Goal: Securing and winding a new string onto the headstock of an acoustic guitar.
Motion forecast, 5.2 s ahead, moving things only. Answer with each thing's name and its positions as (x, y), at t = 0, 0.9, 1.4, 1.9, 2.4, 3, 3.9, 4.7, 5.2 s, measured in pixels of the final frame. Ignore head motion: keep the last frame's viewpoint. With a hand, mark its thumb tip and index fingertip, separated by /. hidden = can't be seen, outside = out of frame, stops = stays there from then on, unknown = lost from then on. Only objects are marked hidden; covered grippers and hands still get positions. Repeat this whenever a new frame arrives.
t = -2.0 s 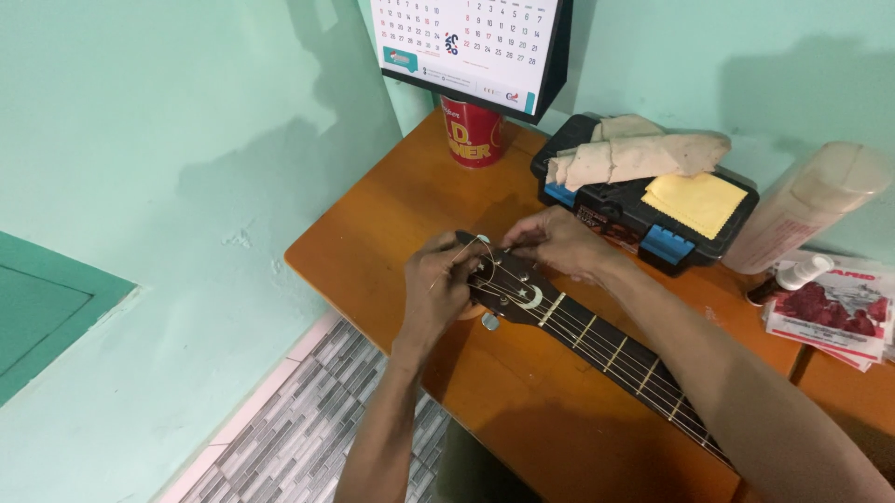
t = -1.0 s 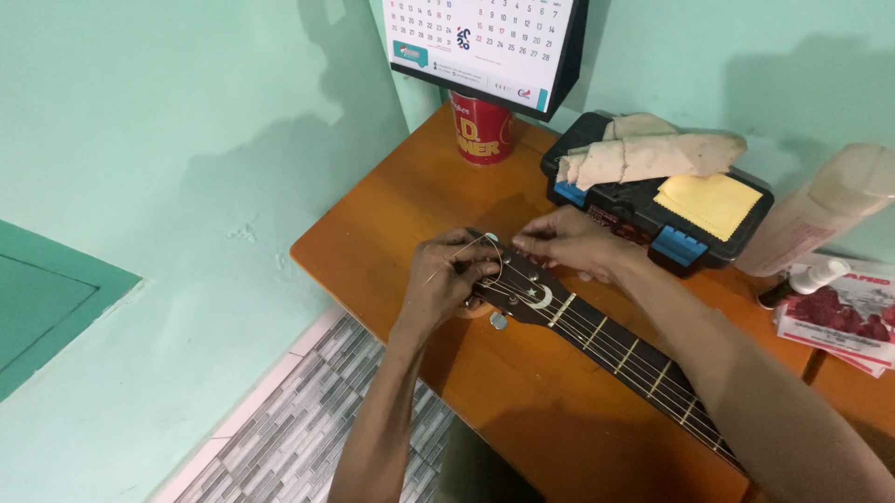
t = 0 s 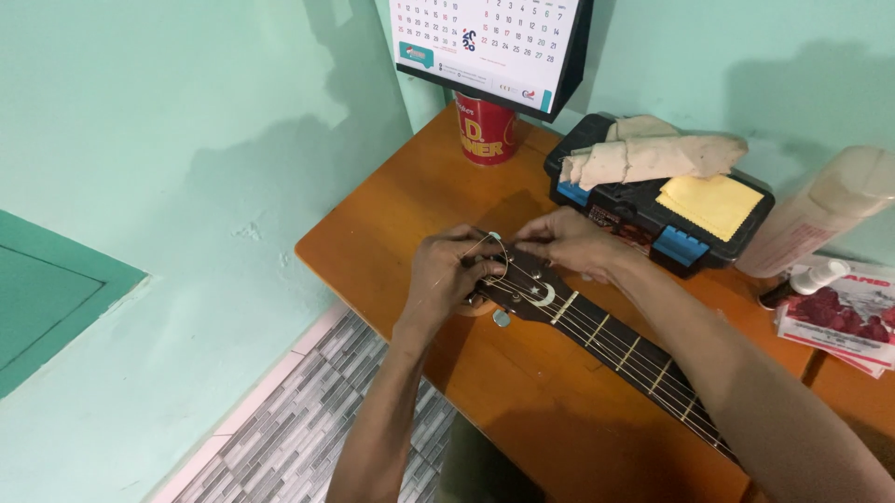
left hand: (508, 270)/(510, 251) (507, 268)/(509, 243) (510, 264)/(503, 243) (514, 266)/(501, 245) (513, 264)/(499, 245) (514, 267)/(506, 249) (507, 234)/(502, 228) (477, 231)/(465, 228) (452, 262)/(438, 243)
right hand: (512, 254)/(511, 250) (524, 254)/(517, 250) (520, 252)/(512, 245) (513, 252)/(510, 253) (516, 251)/(520, 250) (541, 277)/(535, 262) (555, 293)/(560, 312) (570, 301)/(567, 321) (571, 299)/(562, 317)

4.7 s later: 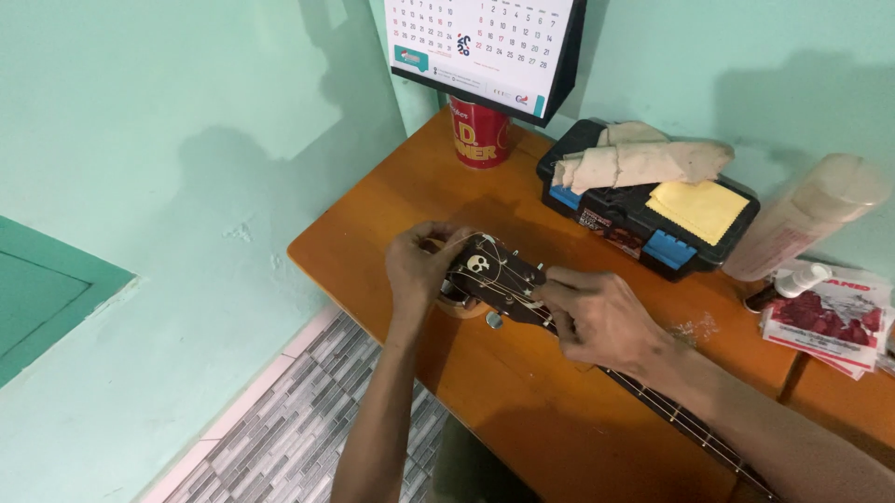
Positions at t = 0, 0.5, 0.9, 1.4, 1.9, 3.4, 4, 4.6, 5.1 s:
left hand: (470, 233)/(457, 230) (444, 263)/(431, 245) (520, 322)/(517, 312) (542, 297)/(553, 300) (543, 325)/(550, 316) (544, 321)/(558, 313) (548, 323)/(560, 312) stops
right hand: (561, 302)/(558, 322) (563, 301)/(553, 318) (564, 298)/(540, 308) (580, 324)/(573, 341) (539, 231)/(548, 250) (526, 235)/(505, 218) (509, 259)/(501, 248) (517, 257)/(507, 252) (535, 255)/(507, 233)

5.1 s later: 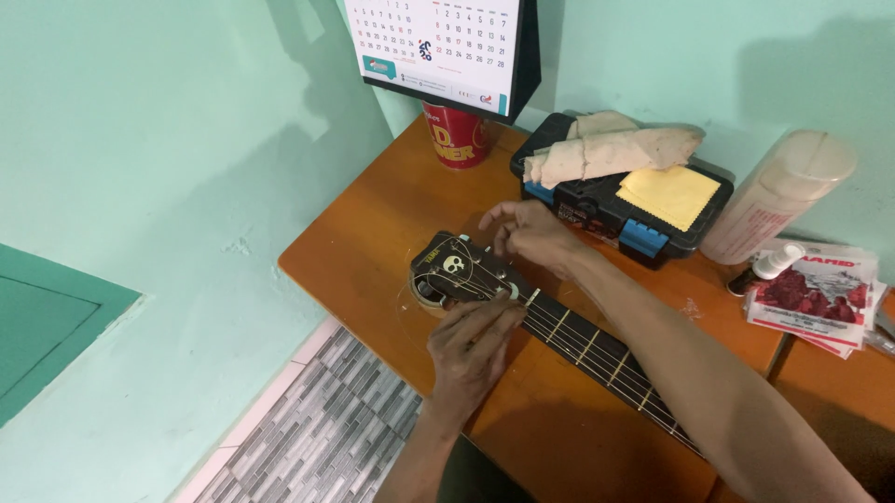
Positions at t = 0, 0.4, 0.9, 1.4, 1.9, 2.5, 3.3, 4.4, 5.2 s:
left hand: (517, 315)/(527, 310) (528, 319)/(531, 313) (529, 324)/(532, 315) (537, 320)/(539, 320) (537, 327)/(551, 320) (547, 331)/(557, 321) (558, 325)/(556, 319) (558, 328)/(559, 326) (563, 338)/(561, 339)
right hand: (510, 251)/(482, 231) (489, 256)/(477, 247) (474, 241)/(484, 257) (478, 242)/(480, 250) (487, 246)/(481, 239) (497, 251)/(483, 250) (504, 259)/(471, 226) (498, 237)/(479, 219) (478, 245)/(481, 255)

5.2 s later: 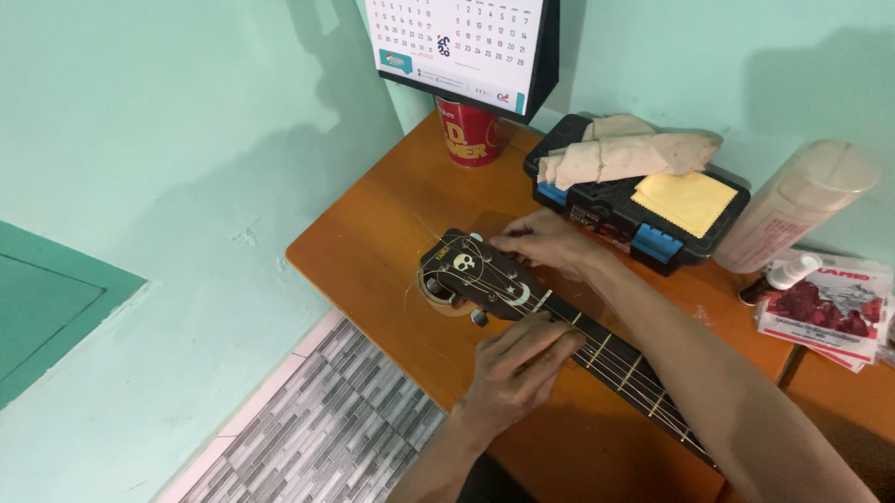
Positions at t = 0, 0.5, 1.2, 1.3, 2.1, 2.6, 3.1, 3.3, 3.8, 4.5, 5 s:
left hand: (578, 340)/(576, 341) (592, 357)/(587, 352) (600, 360)/(595, 357) (600, 361)/(596, 358) (601, 359)/(595, 357) (604, 359)/(597, 359) (599, 359)/(594, 364) (599, 360)/(588, 366) (595, 360)/(591, 365) (599, 365)/(595, 366) (585, 376)/(579, 380)
right hand: (491, 243)/(493, 253) (509, 250)/(492, 247) (503, 252)/(492, 246) (512, 260)/(493, 249) (499, 246)/(494, 247) (503, 256)/(486, 228) (487, 239)/(485, 243) (477, 244)/(478, 245) (464, 234)/(464, 241) (488, 209)/(492, 229) (500, 245)/(501, 257)

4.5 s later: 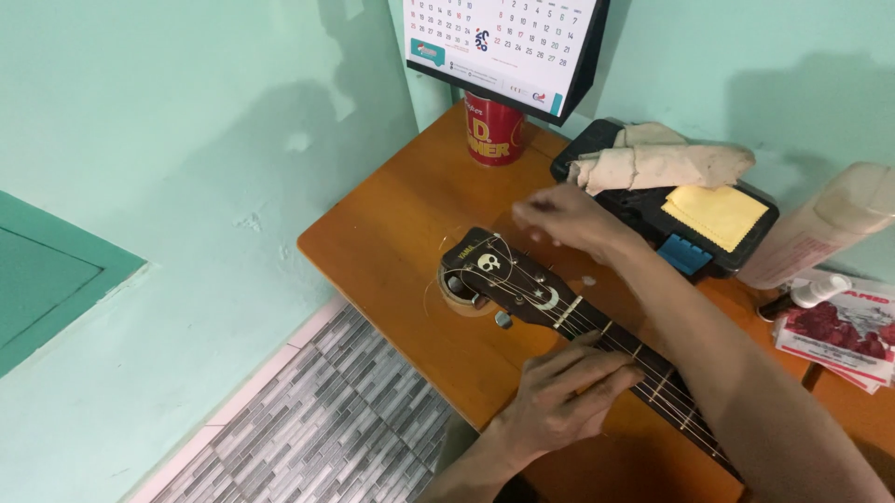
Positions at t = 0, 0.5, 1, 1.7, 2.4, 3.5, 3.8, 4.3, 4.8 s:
left hand: (636, 374)/(631, 375) (616, 384)/(610, 388) (520, 297)/(537, 295) (509, 269)/(515, 229) (518, 309)/(529, 274) (521, 315)/(526, 321) (520, 321)/(529, 327) (520, 334)/(537, 336) (520, 346)/(540, 344)
right hand: (515, 209)/(518, 229) (524, 246)/(522, 258) (523, 249)/(521, 253) (525, 252)/(524, 255) (528, 256)/(516, 240) (540, 258)/(518, 250) (516, 238)/(514, 239) (489, 249)/(502, 248) (471, 250)/(478, 264)

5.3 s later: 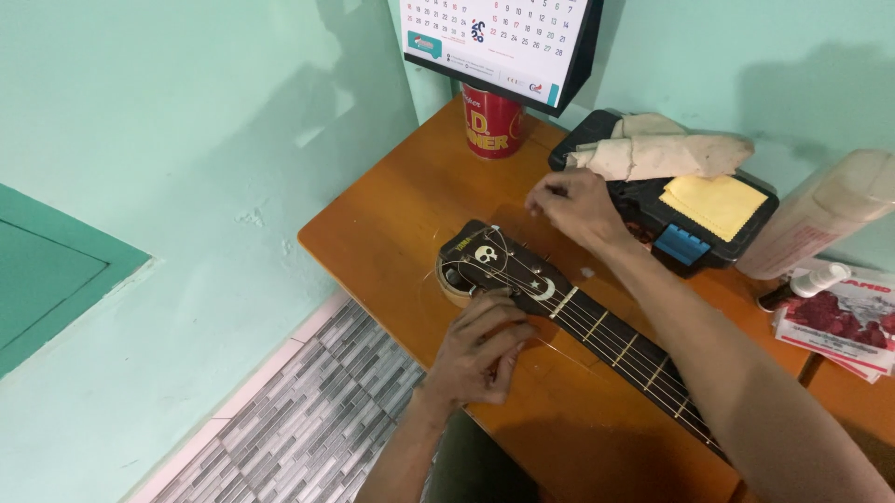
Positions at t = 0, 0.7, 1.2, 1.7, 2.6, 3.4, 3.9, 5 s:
left hand: (520, 341)/(533, 340) (508, 330)/(523, 324) (501, 290)/(507, 296) (500, 279)/(503, 286) (505, 273)/(508, 282) (506, 274)/(501, 288) (498, 267)/(500, 275) (497, 262)/(502, 281)
right hand: (539, 197)/(528, 207) (512, 238)/(515, 239) (517, 240)/(512, 239) (519, 242)/(511, 241) (519, 243)/(518, 248) (521, 242)/(518, 246) (554, 257)/(521, 255) (514, 229)/(518, 243)

